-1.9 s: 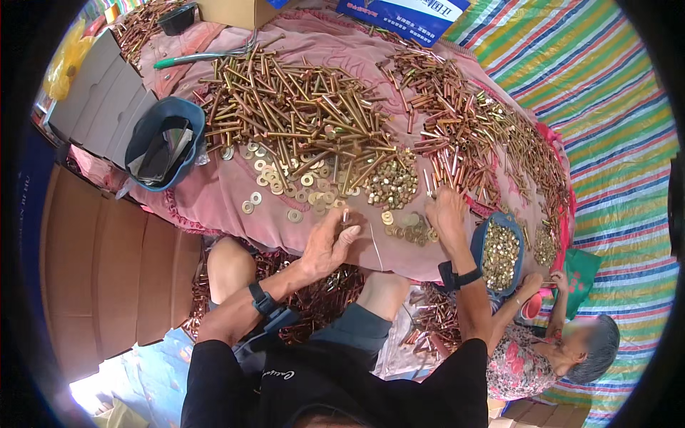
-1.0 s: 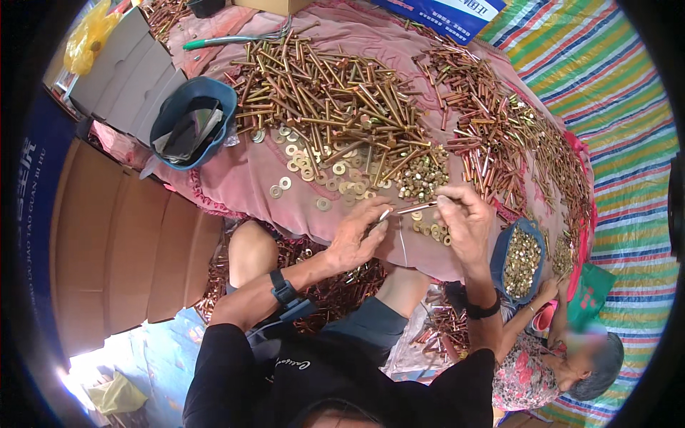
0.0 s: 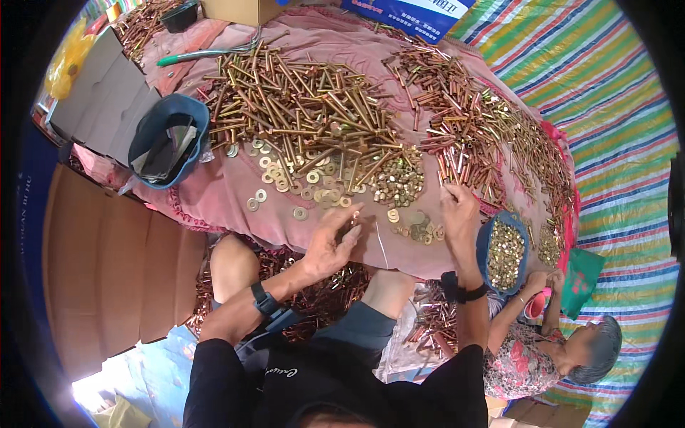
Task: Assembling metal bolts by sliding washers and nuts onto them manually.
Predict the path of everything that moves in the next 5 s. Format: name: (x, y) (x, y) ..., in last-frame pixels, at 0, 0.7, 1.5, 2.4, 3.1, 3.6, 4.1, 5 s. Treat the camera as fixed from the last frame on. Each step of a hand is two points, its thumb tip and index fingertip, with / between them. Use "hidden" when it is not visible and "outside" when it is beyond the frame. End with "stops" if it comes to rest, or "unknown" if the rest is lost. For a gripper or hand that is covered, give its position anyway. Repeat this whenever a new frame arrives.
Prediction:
copper-coloured metal sleeve: (441, 181) (426, 187) stops
left hand: (358, 231)/(361, 207) (354, 225)/(354, 211) (362, 232)/(367, 215) (364, 228)/(368, 212) (363, 230)/(367, 215) (363, 232)/(361, 224) (362, 235)/(357, 229) (368, 279)/(367, 262)
right hand: (443, 191)/(446, 186) (418, 199)/(418, 195) (372, 226)/(370, 210) (375, 220)/(375, 207) (367, 223)/(362, 213) (359, 226)/(367, 211) (357, 233)/(368, 217) (359, 106)/(364, 82)

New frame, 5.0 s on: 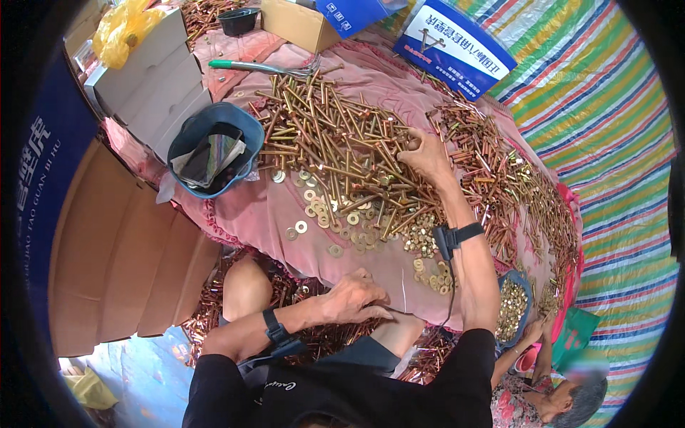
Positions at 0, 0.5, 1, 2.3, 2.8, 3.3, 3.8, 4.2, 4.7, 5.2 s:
bunch of long brass bolts: hidden hidden (395, 190) (369, 253) (351, 243) (346, 241) (336, 237) (348, 237) (359, 236) (350, 238)
left hand: (386, 319)/(387, 303) (384, 319)/(379, 304) (384, 259)/(387, 255) (380, 262)/(388, 254) (364, 241)/(369, 246) (360, 238)/(366, 239) (349, 229)/(354, 226) (359, 229)/(367, 224) (374, 235)/(379, 233) (367, 240)/(369, 229)
right hand: (403, 156)/(410, 132) (398, 152)/(390, 138) (418, 207)/(417, 190) (408, 243)/(407, 235) (416, 221)/(414, 213) (388, 220)/(399, 224) (378, 209)/(391, 230) (380, 218)/(393, 227) (375, 258)/(378, 260) (414, 184)/(414, 174)

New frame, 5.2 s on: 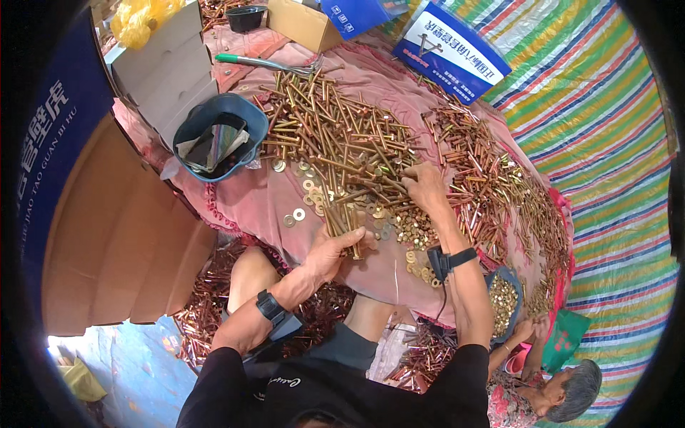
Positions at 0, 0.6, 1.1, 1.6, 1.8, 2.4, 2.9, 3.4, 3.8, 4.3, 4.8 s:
bunch of long brass bolts: (345, 227) (332, 229) stops
left hand: (361, 229)/(363, 219) (349, 228)/(349, 227) stops
right hand: (407, 180)/(407, 170) (367, 165)/(371, 148) (406, 163)/(407, 158) (434, 239)/(441, 237) (428, 215)/(437, 210) (378, 144)/(381, 137) (366, 146)/(368, 142) (368, 145)/(372, 142) (358, 145)/(358, 145) (364, 147)/(367, 145) (417, 186)/(419, 179)

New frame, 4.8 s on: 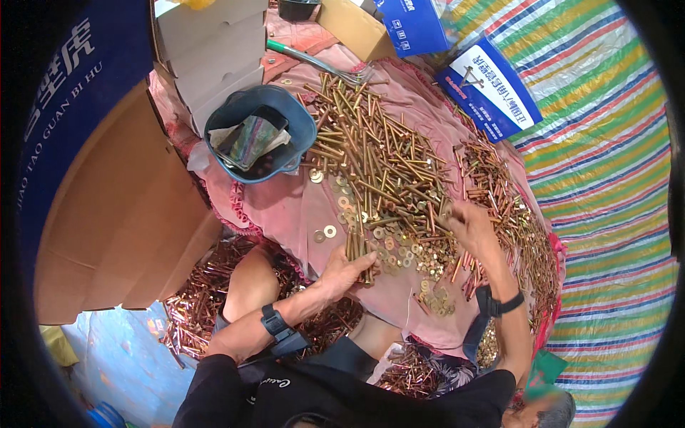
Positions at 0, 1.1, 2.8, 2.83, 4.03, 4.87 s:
bunch of long brass bolts: (360, 255) (357, 253) (375, 262) (374, 264) stops
left hand: (376, 256)/(374, 250) (372, 252)/(370, 246) (390, 263)/(391, 261) (390, 263)/(391, 262) (391, 268)/(393, 264) (394, 274)/(393, 270)
right hand: (447, 223)/(449, 215) (425, 222)/(419, 211) (403, 282)/(399, 270) (403, 283)/(400, 270) (403, 266)/(407, 274) (404, 281)/(404, 278)

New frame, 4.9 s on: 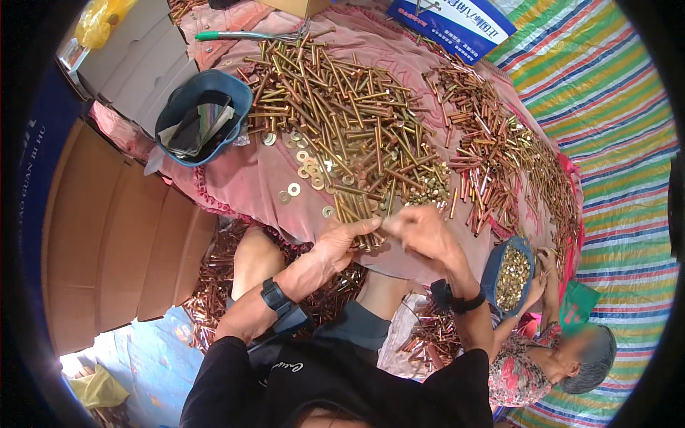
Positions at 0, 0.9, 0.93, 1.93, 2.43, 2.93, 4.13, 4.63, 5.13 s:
bunch of long brass bolts: (356, 218) (320, 202) (319, 202) (331, 200) (332, 201) (336, 198) (352, 207) (367, 221) (358, 212)
left hand: (377, 220)/(378, 217) (332, 192)/(333, 190) (334, 193)/(334, 191) (343, 190)/(349, 190) (344, 190)/(347, 189) (350, 192)/(352, 189) (376, 207)/(370, 196) (391, 237)/(381, 201) (388, 224)/(379, 216)
right hand: (391, 227)/(393, 223) (383, 203)/(382, 189) (385, 203)/(385, 188) (387, 183)/(406, 184) (384, 187)/(405, 185) (387, 177)/(394, 193) (384, 228)/(378, 211) (388, 238)/(393, 224) (380, 229)/(384, 224)

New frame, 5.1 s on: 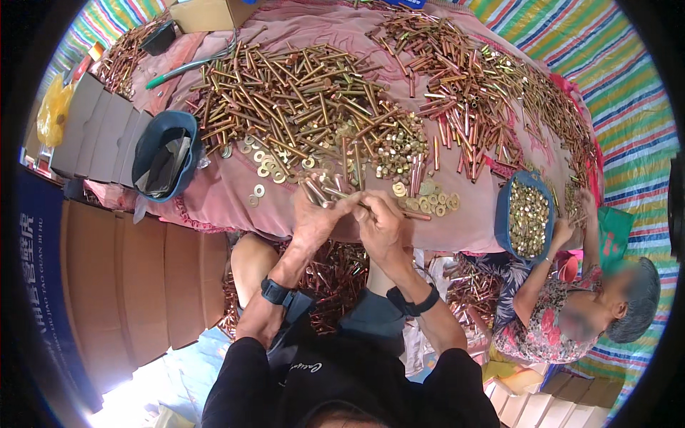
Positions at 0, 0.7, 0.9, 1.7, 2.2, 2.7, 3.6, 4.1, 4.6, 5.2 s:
bunch of long brass bolts: (324, 194) (332, 196) (322, 194) (340, 205) (336, 198) (346, 203) (348, 200) (334, 202) (340, 201) (348, 198)
flat brass washer: hidden (398, 189) (398, 189) (398, 189) (407, 182) (366, 192) hidden hidden hidden hidden
copper-coloured metal sleeve: (416, 216) (416, 216) (416, 216) (416, 216) (416, 216) (405, 202) (376, 169) (361, 199) (353, 196) (360, 192)
left hand: (359, 197)/(348, 191) (360, 202)/(351, 189) (346, 196)/(336, 182) (363, 212)/(360, 195) (357, 200)/(358, 195) (366, 206)/(358, 191) (369, 205)/(356, 185) (355, 205)/(354, 189) (363, 205)/(354, 192) (368, 203)/(359, 190)
right hand: (355, 204)/(360, 197) (359, 208)/(364, 205) (364, 204)/(369, 201) (406, 195)/(408, 187) (409, 180)/(406, 181) (374, 189)/(374, 195) (386, 168)/(401, 144) (377, 194)/(375, 178) (395, 178)/(393, 168) (391, 174)/(387, 174)

